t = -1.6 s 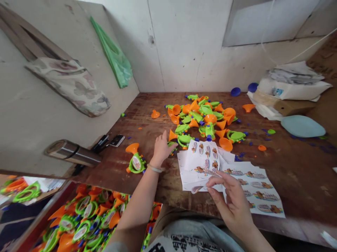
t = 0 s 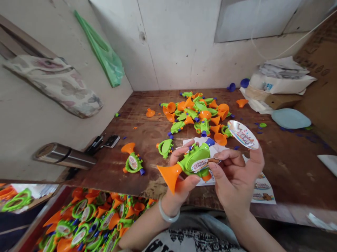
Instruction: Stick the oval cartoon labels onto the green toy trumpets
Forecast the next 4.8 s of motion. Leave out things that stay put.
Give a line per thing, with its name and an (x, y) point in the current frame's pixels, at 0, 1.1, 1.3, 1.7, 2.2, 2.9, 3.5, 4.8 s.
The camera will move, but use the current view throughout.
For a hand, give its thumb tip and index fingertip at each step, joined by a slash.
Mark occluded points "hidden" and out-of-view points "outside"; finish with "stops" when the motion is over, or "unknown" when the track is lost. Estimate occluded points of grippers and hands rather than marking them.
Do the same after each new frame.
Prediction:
green toy trumpet with orange bell: (193, 161) (197, 157) (199, 157) (200, 157) (201, 156) (202, 153) (203, 154) (143, 151)
oval cartoon label: (243, 134) (240, 132) (247, 127) (243, 124) (218, 126) (218, 153) (210, 159) hidden
left hand: (198, 178)/(187, 151) (197, 168)/(190, 152) (196, 170)/(188, 154) (197, 172)/(188, 155) (196, 165)/(191, 148) (201, 168)/(191, 146) (204, 171)/(195, 148) (149, 162)/(152, 152)
right hand: (211, 162)/(248, 141) (210, 161)/(246, 141) (212, 158)/(247, 138) (210, 154)/(240, 134) (206, 150)/(224, 131) (218, 155)/(222, 151) (211, 158)/(214, 156) (209, 157)/(212, 147)

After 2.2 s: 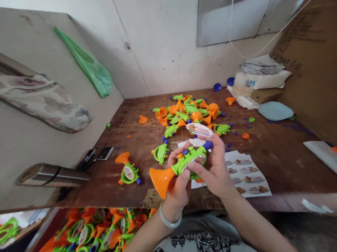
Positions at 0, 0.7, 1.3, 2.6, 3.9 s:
white sheet of cartoon labels: (197, 182) (197, 182) (197, 182) (197, 182) (177, 164)
green toy trumpet with orange bell: (188, 161) (192, 157) (193, 158) (137, 161) (135, 170)
oval cartoon label: (200, 130) (200, 158) (197, 163) hidden (136, 170)
left hand: (189, 169)/(183, 152) (195, 171)/(184, 149) (198, 174)/(187, 151) (145, 170)/(147, 161) (187, 170)/(183, 158)
right hand: (197, 153)/(212, 132) (209, 156)/(212, 151) (203, 160)/(206, 158) (204, 158)/(206, 147) (195, 166)/(194, 166)

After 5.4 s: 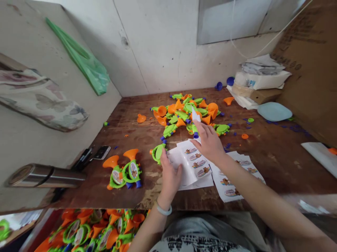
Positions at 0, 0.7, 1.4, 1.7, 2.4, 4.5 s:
white sheet of cartoon labels: (191, 162) (195, 185) stops
green toy trumpet with orange bell: (194, 127) (216, 136) (190, 161) (193, 163) (193, 162) (185, 166)
oval cartoon label: hidden (246, 109) (227, 132) (206, 167) (198, 165) hidden
oval cartoon label: (196, 116) (291, 103) (280, 128) (245, 132) (232, 133) (188, 164)
left hand: (181, 164)/(167, 148) (199, 162)/(200, 158) (184, 163)/(181, 149) (192, 179)/(184, 159) (194, 177)/(186, 165) (192, 174)/(181, 153)
right hand: (193, 139)/(189, 123) (236, 123)/(282, 103) (223, 151)/(273, 132) (215, 161)/(253, 138) (204, 163)/(237, 143) (192, 196)/(199, 169)

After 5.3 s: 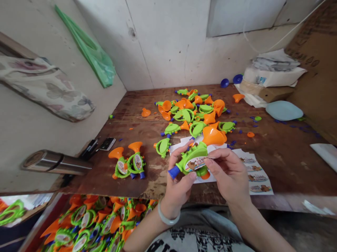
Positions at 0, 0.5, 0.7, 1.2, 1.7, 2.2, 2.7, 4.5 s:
white sheet of cartoon labels: (201, 178) (201, 178) (201, 178) (201, 178) (192, 160) (193, 168) (201, 169) (197, 164)
green toy trumpet with orange bell: (194, 156) (192, 158) (191, 157) (142, 154) (124, 161) stops
oval cartoon label: (197, 163) (195, 162) (194, 162) (149, 162) (124, 161) stops
left hand: (197, 174)/(186, 148) (193, 170)/(185, 154) (192, 170)/(185, 155) (153, 164)/(145, 153) (158, 162)/(153, 149) (199, 154)/(200, 141) (203, 155)/(202, 145) (198, 141)/(202, 140)
right hand: (205, 159)/(210, 160) (203, 155)/(205, 157) (202, 153)/(204, 156) (209, 144)/(214, 134) (200, 158)/(201, 148) (203, 160)/(204, 147) (205, 159)/(200, 156) (226, 146)/(240, 126)

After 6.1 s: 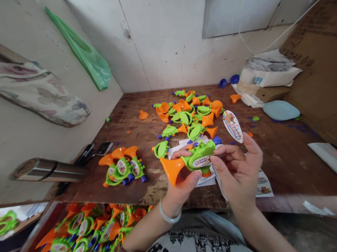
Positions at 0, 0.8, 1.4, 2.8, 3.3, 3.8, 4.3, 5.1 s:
white sheet of cartoon labels: (203, 176) (203, 176) (203, 176) (203, 176) (203, 176) (203, 176) (184, 186) (188, 176)
green toy trumpet with orange bell: (198, 156) (196, 154) (193, 154) (198, 161) (197, 161) (143, 152) (128, 161) (128, 161)
oval cartoon label: (202, 161) (200, 159) (197, 157) hidden hidden hidden hidden hidden
oval cartoon label: (233, 126) (233, 123) (250, 114) (202, 170) (200, 168) (154, 161) (130, 157) (130, 157)
oval cartoon label: hidden hidden hidden hidden hidden (196, 179) (196, 179) (206, 173)
left hand: (199, 171)/(189, 156) (193, 165)/(184, 158) (190, 162)/(180, 156) (199, 175)/(192, 150) (198, 172)/(193, 153) (152, 163)/(150, 152) (159, 164)/(157, 152) (192, 160)/(194, 151)
right hand: (213, 157)/(240, 133) (208, 153)/(216, 144) (214, 146)/(243, 124) (209, 158)/(212, 157) (206, 156)/(208, 156) (200, 164)/(202, 154) (201, 174)/(196, 163) (210, 170)/(200, 171)

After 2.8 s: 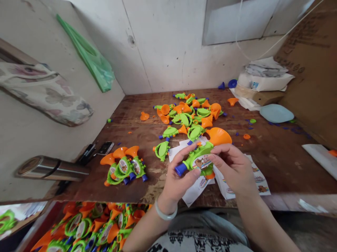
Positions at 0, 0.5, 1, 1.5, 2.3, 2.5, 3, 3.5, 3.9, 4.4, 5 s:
white sheet of cartoon labels: (194, 188) (194, 188) (194, 188) (185, 183) (189, 169) (191, 167) (193, 176) (198, 168) (198, 159) stops
green toy trumpet with orange bell: (199, 157) (198, 156) (146, 149) (131, 157) stops
oval cartoon label: (203, 162) (201, 160) (158, 156) (134, 154) stops
oval cartoon label: hidden hidden (202, 184) (202, 184) (204, 182) (205, 182) (208, 180) (211, 186) (214, 190) (219, 166) (227, 162)
oval cartoon label: hidden hidden (196, 178) (196, 178) (206, 171) (209, 169) (217, 163) (225, 168) (223, 184) (211, 155) (257, 155)
left hand: (200, 171)/(193, 147) (199, 167)/(194, 150) (154, 161)/(152, 149) (161, 163)/(159, 151) (192, 158)/(194, 149) (194, 157)/(195, 150) (191, 148)/(189, 142) (195, 152)/(196, 146) (190, 142)/(187, 132) (199, 136)/(196, 128) (192, 128)/(190, 125)
right hand: (209, 155)/(212, 154) (206, 153)/(208, 152) (200, 162)/(202, 154) (201, 174)/(196, 163) (210, 168)/(200, 168) (213, 170)/(203, 174) (213, 175)/(216, 155) (224, 177)/(221, 172) (228, 194)/(220, 195) (216, 167)/(224, 149) (225, 172)/(270, 155)

